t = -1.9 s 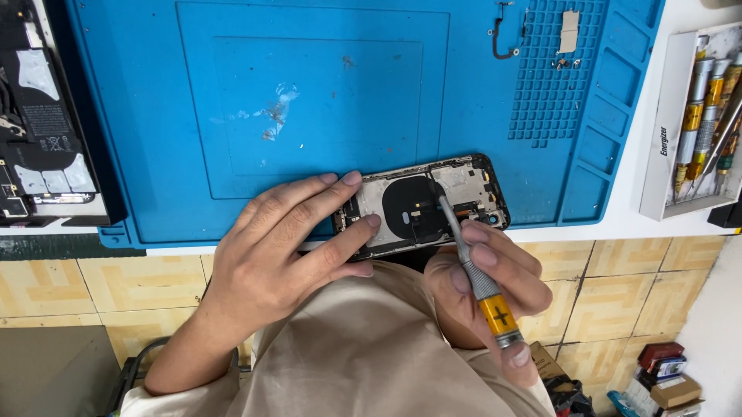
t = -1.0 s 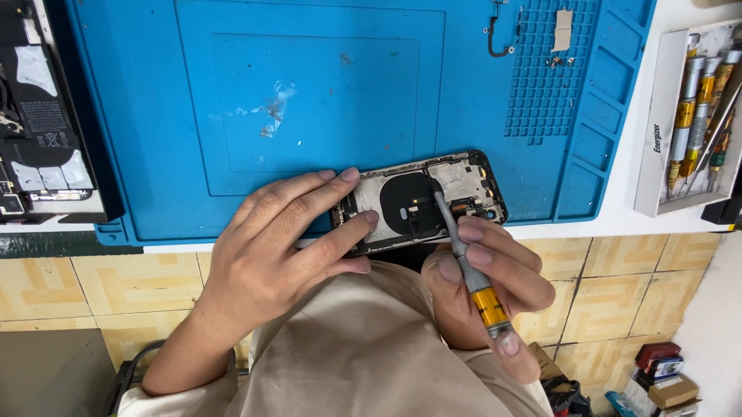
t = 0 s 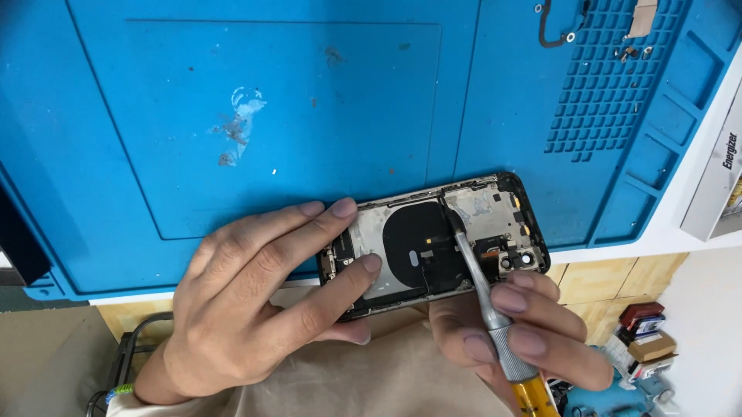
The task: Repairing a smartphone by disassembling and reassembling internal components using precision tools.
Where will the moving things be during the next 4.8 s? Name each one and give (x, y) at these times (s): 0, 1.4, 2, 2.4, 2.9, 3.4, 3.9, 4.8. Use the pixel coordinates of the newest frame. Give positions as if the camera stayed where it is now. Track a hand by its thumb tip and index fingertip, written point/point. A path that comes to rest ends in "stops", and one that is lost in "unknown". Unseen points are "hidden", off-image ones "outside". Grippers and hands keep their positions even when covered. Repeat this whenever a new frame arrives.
open phone housing with black charging coil: (429, 243) (438, 243) (434, 240) (429, 235) (426, 235) (427, 235) (425, 233) (416, 261)
silver screwdriver with yellow band marked +: (492, 313) (506, 320) (495, 330) (495, 338) (498, 344) (501, 347) (511, 335) (582, 286)
left hand: (378, 333)/(373, 263) (381, 334)/(378, 265) (378, 334)/(376, 270) (377, 333)/(371, 279) (376, 338)/(368, 284) (376, 340)/(370, 283) (377, 333)/(366, 287) (442, 338)/(450, 333)
right hand: (489, 337)/(523, 321) (511, 380)/(552, 338) (481, 381)/outside (468, 393)/outside (477, 405)/outside (485, 400)/outside (513, 349)/outside (611, 307)/(704, 322)

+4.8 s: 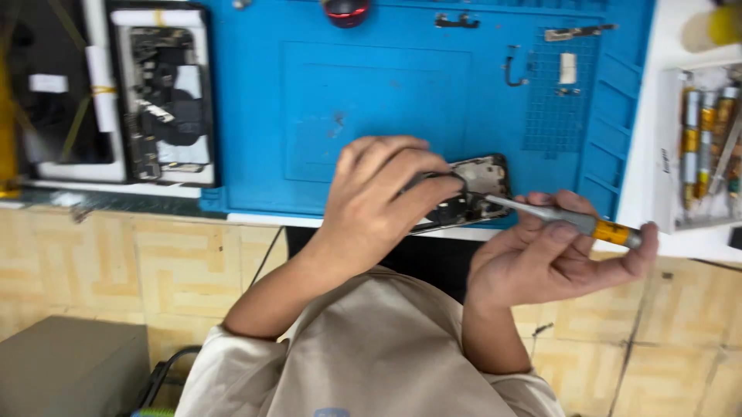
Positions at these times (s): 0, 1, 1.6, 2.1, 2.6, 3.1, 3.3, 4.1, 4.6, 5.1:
open phone housing with black charging coil: (443, 197) (449, 198) (449, 198) (449, 198) (449, 198) (449, 198) (449, 198) (461, 198) stops
silver screwdriver with yellow band marked +: (559, 218) (561, 220) (564, 219) (561, 220) (560, 221) (562, 220) (562, 222) (487, 264) (469, 241) (462, 238)
left hand: (452, 184)/(457, 185) (220, 74)/(223, 65) (212, 69)/(212, 59) (221, 64)/(218, 67) (231, 65)/(217, 72) (227, 68)/(222, 63) (219, 65)/(217, 58) (419, 231)/(417, 203) (418, 223)/(414, 196) (417, 221)/(413, 195)
right hand: (578, 226)/(646, 236) (574, 222)/(639, 244) (576, 227)/(644, 241) (571, 227)/(637, 241) (571, 229)/(638, 244) (573, 227)/(640, 242) (571, 228)/(638, 243) (487, 263)/(533, 321) (460, 239)/(494, 281) (452, 236)/(481, 298)

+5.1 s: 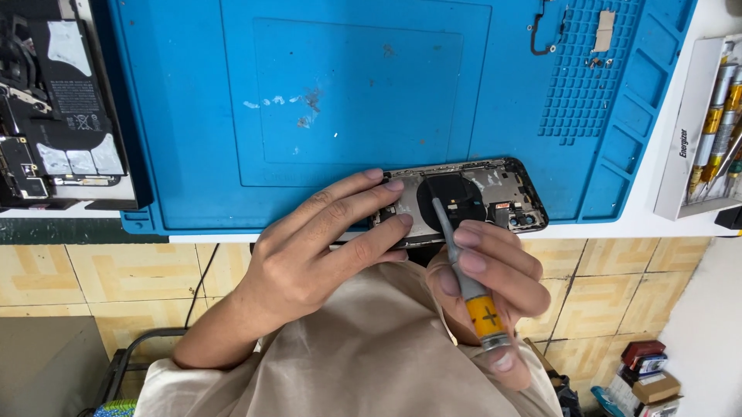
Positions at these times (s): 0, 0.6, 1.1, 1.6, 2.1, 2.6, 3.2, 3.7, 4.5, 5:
open phone housing with black charging coil: (457, 202) (458, 210) (463, 221) (470, 235) (472, 242) (468, 247) (450, 228) (437, 203) (431, 192) (427, 194)
silver screwdriver with yellow band marked +: (465, 269) (545, 347) outside hidden hidden hidden hidden hidden hidden hidden
silver screwdriver with yellow tip and band marked Y: hidden hidden hidden hidden hidden outside (477, 279) (465, 253) (452, 237) (450, 239)
left hand: (409, 248)/(404, 219) (409, 258)/(416, 223) (409, 266)/(422, 245) (412, 281)/(428, 265) (409, 286)/(426, 266) (410, 286)/(422, 267) (409, 279)/(396, 243) (400, 257)/(391, 226) (396, 248)/(391, 222) (390, 246)/(390, 225)
right hand: (448, 258)/(499, 361) (518, 307)/(621, 338) outside (717, 99)/outside outside outside (481, 296)/(531, 368) (510, 324)/(508, 307) (468, 274)/(488, 300) (472, 268)/(484, 293)

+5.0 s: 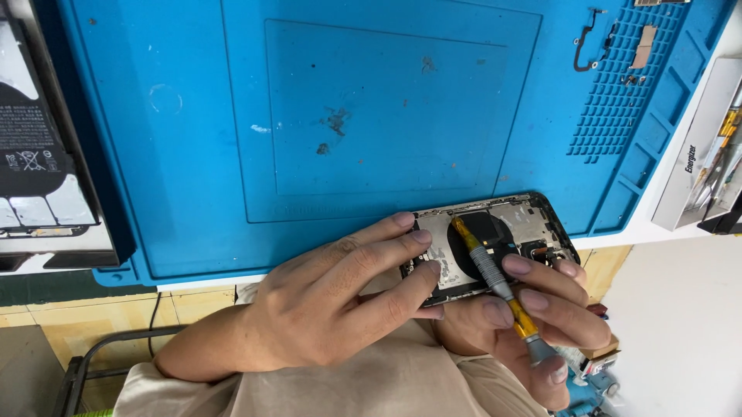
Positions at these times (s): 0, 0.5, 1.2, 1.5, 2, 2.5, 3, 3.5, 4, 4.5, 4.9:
open phone housing with black charging coil: (485, 246) (475, 291) (475, 291) (475, 291) (475, 291) (489, 258) (486, 248) (476, 228) (475, 219) (480, 222) (482, 222)
silver screwdriver with yellow tip and band marked Y: (501, 287) (504, 324) (493, 318) (497, 316) (503, 300) (508, 295) (506, 279) (505, 264) stops
left hand: (437, 298)/(432, 270) (455, 395)/(456, 330) (382, 408)/(354, 356) outside/(355, 369) outside/(429, 382) (416, 257)/(438, 257) (425, 260)/(439, 251) (422, 248)/(436, 243) (420, 236)/(438, 242) stops
right hand: (523, 317)/(556, 360) (500, 331)/(560, 387) (502, 306)/(561, 395) (506, 307)/(568, 398) (539, 325)/(554, 325) (516, 317)/(554, 364) (509, 298)/(567, 352) (502, 286)/(559, 317) (508, 292)/(547, 313) (499, 299)/(575, 312) (486, 309)/(565, 320)

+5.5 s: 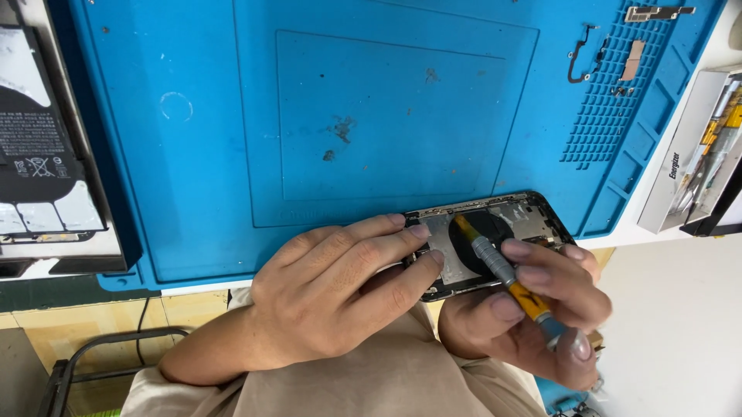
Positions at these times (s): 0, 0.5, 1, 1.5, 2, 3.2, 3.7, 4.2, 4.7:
open phone housing with black charging coil: (485, 243) (485, 245) (485, 247) (488, 246) (488, 246) (466, 228) (464, 217) stops
silver screwdriver with yellow tip and band marked Y: (510, 279) (527, 282) (524, 281) (512, 289) (511, 288) (586, 258) (583, 281) (601, 267) (608, 269)
left hand: (423, 253)/(438, 257) (425, 261)/(437, 260) (422, 264)/(436, 261) (422, 260)/(439, 260) (424, 259)/(438, 261) (433, 286)/(438, 267) (523, 356)/(531, 360) (207, 211)/(185, 225) (96, 113)/(83, 104)
right hand: (512, 309)/(574, 336) (533, 300)/(610, 343) (529, 294)/(602, 337) (514, 308)/(571, 352) (506, 305)/(571, 349) (627, 288)/(697, 269) (631, 309)/(677, 265) (635, 286)/(689, 268) (642, 284)/(696, 270)

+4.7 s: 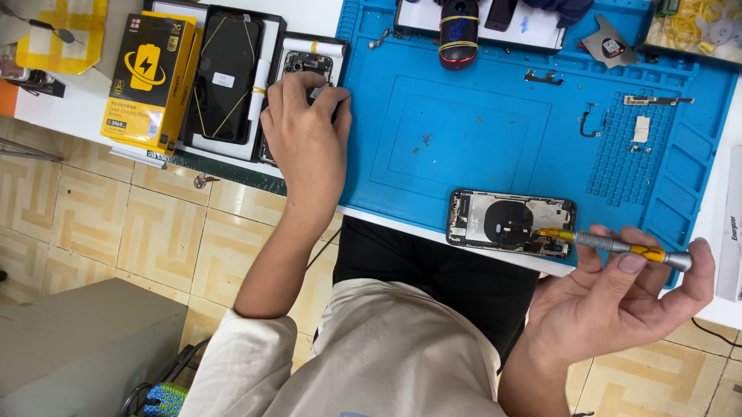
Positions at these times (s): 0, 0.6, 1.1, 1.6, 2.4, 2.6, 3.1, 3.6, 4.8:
silver screwdriver with yellow tip and band marked Y: (612, 246) (614, 252) (610, 257) (613, 256) (612, 254) (608, 259) (616, 271) (613, 273) (516, 227)
left hand: (346, 98)/(344, 94) (337, 108)/(349, 91) (335, 117)/(348, 96) (336, 115)/(343, 91) (328, 120)/(294, 91) (219, 140)/(156, 129) (174, 139)/(78, 127) (174, 130)/(84, 110) (485, 238)/(476, 202)
right hand: (638, 253)/(698, 254) (640, 262)/(702, 262) (635, 265)/(695, 265) (637, 267)/(700, 267) (632, 266)/(693, 268) (637, 268)/(662, 265) (642, 277)/(696, 285) (637, 280)/(702, 284) (518, 239)/(532, 266)

